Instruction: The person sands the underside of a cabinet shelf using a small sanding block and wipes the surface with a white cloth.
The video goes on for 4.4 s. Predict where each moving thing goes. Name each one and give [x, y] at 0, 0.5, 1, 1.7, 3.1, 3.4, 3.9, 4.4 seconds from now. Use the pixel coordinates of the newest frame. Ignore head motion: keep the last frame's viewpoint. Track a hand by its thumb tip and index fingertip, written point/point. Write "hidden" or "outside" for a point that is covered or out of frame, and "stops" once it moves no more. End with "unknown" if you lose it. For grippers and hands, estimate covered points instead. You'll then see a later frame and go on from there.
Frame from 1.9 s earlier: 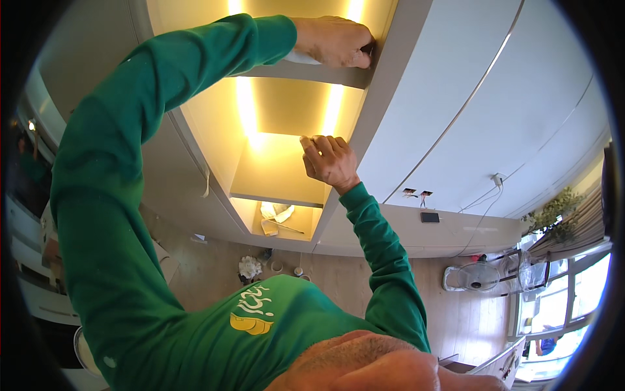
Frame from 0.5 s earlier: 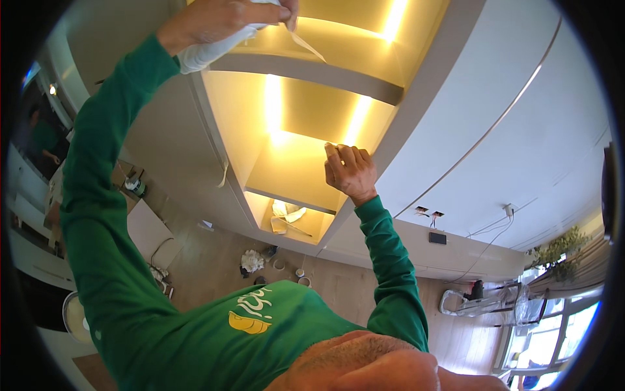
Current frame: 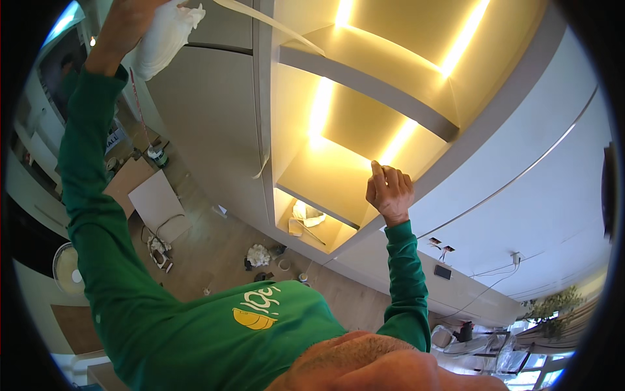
white cloth: [166, 37] [84, 149] [142, 290] hidden [168, 299] [238, 315] [226, 294] [250, 311]
strip of masking tape: [266, 20] [139, 65] [144, 253] hidden [179, 292] stops
small metal blade tool: [374, 153] [375, 143] [376, 132] [425, 144] [317, 294] [322, 299] [318, 300] [257, 313]
left hand: outside [45, 142]/[54, 119] [134, 261]/[135, 259] [132, 243]/[131, 245] [169, 269]/[171, 270] [246, 302]/[251, 298] [242, 269]/[237, 277] [244, 293]/[242, 293]
right hand: [379, 174]/[375, 162] [380, 176]/[376, 163] [376, 138]/[415, 103] [424, 148]/[449, 120] [319, 288]/[316, 287] [323, 290]/[319, 291] [323, 295]/[317, 295] [255, 314]/[254, 311]

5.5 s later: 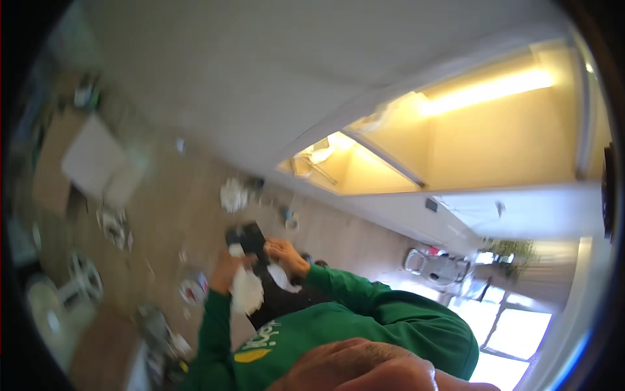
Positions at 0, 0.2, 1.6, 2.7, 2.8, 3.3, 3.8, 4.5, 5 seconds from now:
white cloth: [246, 287] [268, 290] [570, 183] [485, 165] [340, 154] [308, 150] [494, 131] [563, 163] [561, 114]
black sanding block: [247, 240] [310, 228] [539, 239] [574, 66] [582, 133] [584, 107] [578, 182] [559, 231] [583, 163]
left hand: [251, 252]/[248, 245] [292, 255]/[287, 253] [569, 174]/[593, 153] [452, 171]/[509, 88] [304, 173]/[326, 55] [281, 168]/[287, 43] [469, 135]/[518, 41] [552, 157]/[584, 137] unknown
right hand: [263, 246]/[256, 245] [316, 226]/[308, 220] [538, 243]/[542, 224] unknown

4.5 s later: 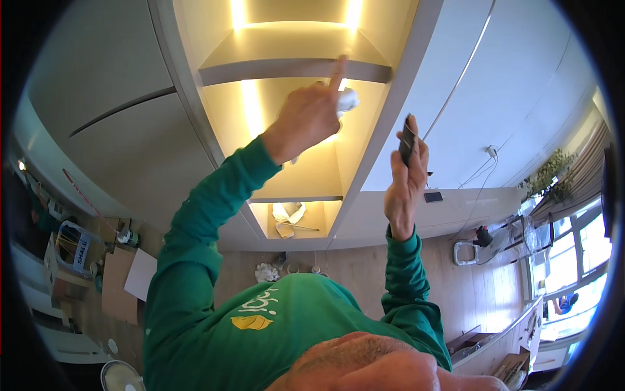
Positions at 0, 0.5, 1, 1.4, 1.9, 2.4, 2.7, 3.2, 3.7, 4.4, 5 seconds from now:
white cloth: [345, 101] [270, 105] [274, 106] [272, 107] [265, 111] [266, 111] [257, 122] [225, 197] [221, 206] [216, 189] [206, 69]
black sanding block: [407, 141] [351, 76] [354, 67] [358, 65] [393, 83] [373, 67] [281, 66] [299, 72] [238, 71] [240, 66] [346, 186]
left hand: [328, 113]/[339, 58] [256, 111]/[258, 51] [260, 116]/[262, 58] [257, 114]/[260, 54] [250, 123]/[251, 62] [251, 120]/[255, 58] [249, 121]/[247, 59] [215, 206]/[212, 152] [212, 218]/[202, 171] [210, 199]/[203, 168] [229, 51]/[224, 47]
right hand: [397, 154]/[408, 120] [344, 91]/[356, 62] [343, 81]/[366, 60] [353, 78]/[376, 64] [382, 96]/[402, 80] [363, 80]/[386, 62] [281, 82]/[290, 53] [317, 87]/[282, 59] [258, 74]/[220, 64] [260, 76]/[228, 56] [353, 196]/[342, 176]

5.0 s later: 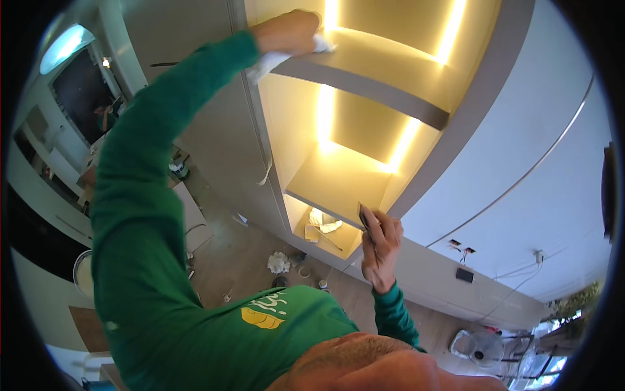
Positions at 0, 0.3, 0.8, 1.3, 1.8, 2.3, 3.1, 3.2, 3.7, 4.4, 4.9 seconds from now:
white cloth: [278, 57] [220, 32] [383, 72] [310, 41] [439, 85] [366, 30] [357, 128] [372, 29] [392, 101] [390, 141] [378, 102]
black sanding block: [365, 221] [380, 251] [390, 258] [374, 251] [371, 262] [375, 266] [381, 287] [381, 274] [371, 273] [377, 276] [369, 273]
left hand: [303, 46]/[302, 42] [219, 0]/outside [386, 76]/[384, 70] [317, 24]/[320, 2] [432, 100]/[441, 98] [384, 35]/[379, 30] [368, 101]/[380, 98] [357, 29]/[367, 22] [372, 104]/[416, 83] [371, 132]/[391, 126] [413, 89]/[436, 86]
right hand: [367, 234]/[365, 209] [379, 259]/[377, 238] [385, 265]/[387, 245] [373, 258]/[372, 241] [368, 266]/[370, 252] [374, 268]/[370, 260] [379, 287]/[376, 280] [379, 274]/[375, 267] [368, 274]/[365, 267] [376, 275]/[373, 268] [367, 272]/[363, 265]

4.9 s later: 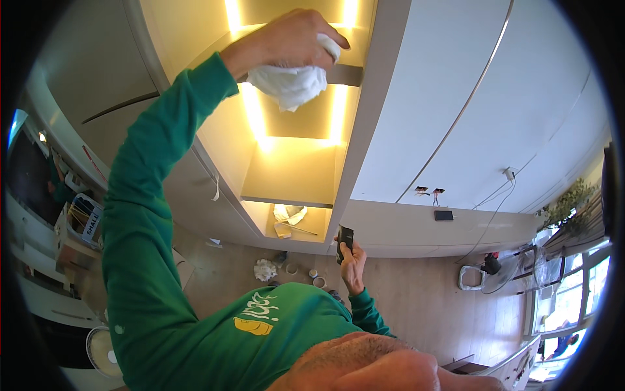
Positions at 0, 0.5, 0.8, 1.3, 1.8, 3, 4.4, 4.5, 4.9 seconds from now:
white cloth: [290, 82] [321, 83] [298, 72] [297, 136] [306, 156] [303, 94] [290, 158] [270, 178] [255, 203]
black sanding block: [345, 244] [345, 246] [343, 246] [356, 205] [353, 221] [362, 157] [382, 188] [380, 186] [344, 156]
left hand: [319, 59]/[341, 49] [346, 72]/[353, 60] [333, 122]/[341, 117] [329, 108]/[345, 65] [338, 128]/[359, 101] [344, 65]/[350, 57] [303, 141]/[305, 129] [288, 156]/[292, 143] [284, 171]/[276, 172]
right hand: [343, 244]/[337, 240] [343, 245]/[338, 241] [342, 244]/[335, 242] [356, 203]/[343, 201] [352, 219]/[341, 217] [349, 172]/[367, 142] [371, 198]/[386, 173] [369, 199]/[386, 172] [347, 178]/[375, 123]

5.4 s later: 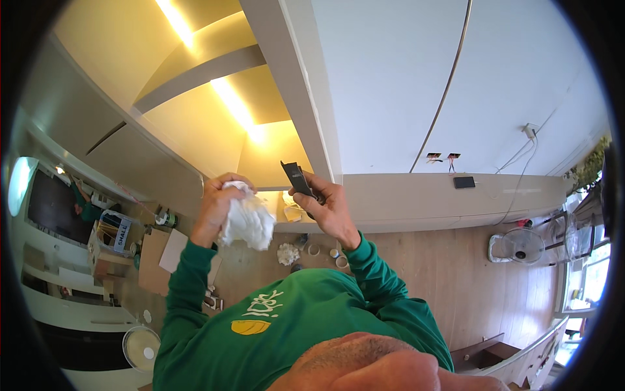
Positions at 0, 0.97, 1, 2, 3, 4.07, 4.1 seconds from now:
white cloth: [246, 219] [272, 229] [274, 234] [342, 213] [320, 202] [316, 213] [317, 213]
black sanding block: [301, 186] [215, 182] [210, 185] [206, 70] [205, 98] [169, 106] [166, 109]
left hand: [241, 191]/[249, 181] [202, 170]/[213, 158] [194, 170]/[204, 158] [217, 69]/[234, 41] [191, 107]/[208, 89] [163, 114]/[170, 102] [158, 117]/[165, 105]
right hand: [295, 200]/[295, 172] [291, 236]/[285, 224] [294, 238]/[287, 227] [347, 226]/[346, 208] [327, 213]/[323, 204] [321, 224]/[318, 213] [322, 225]/[320, 214]

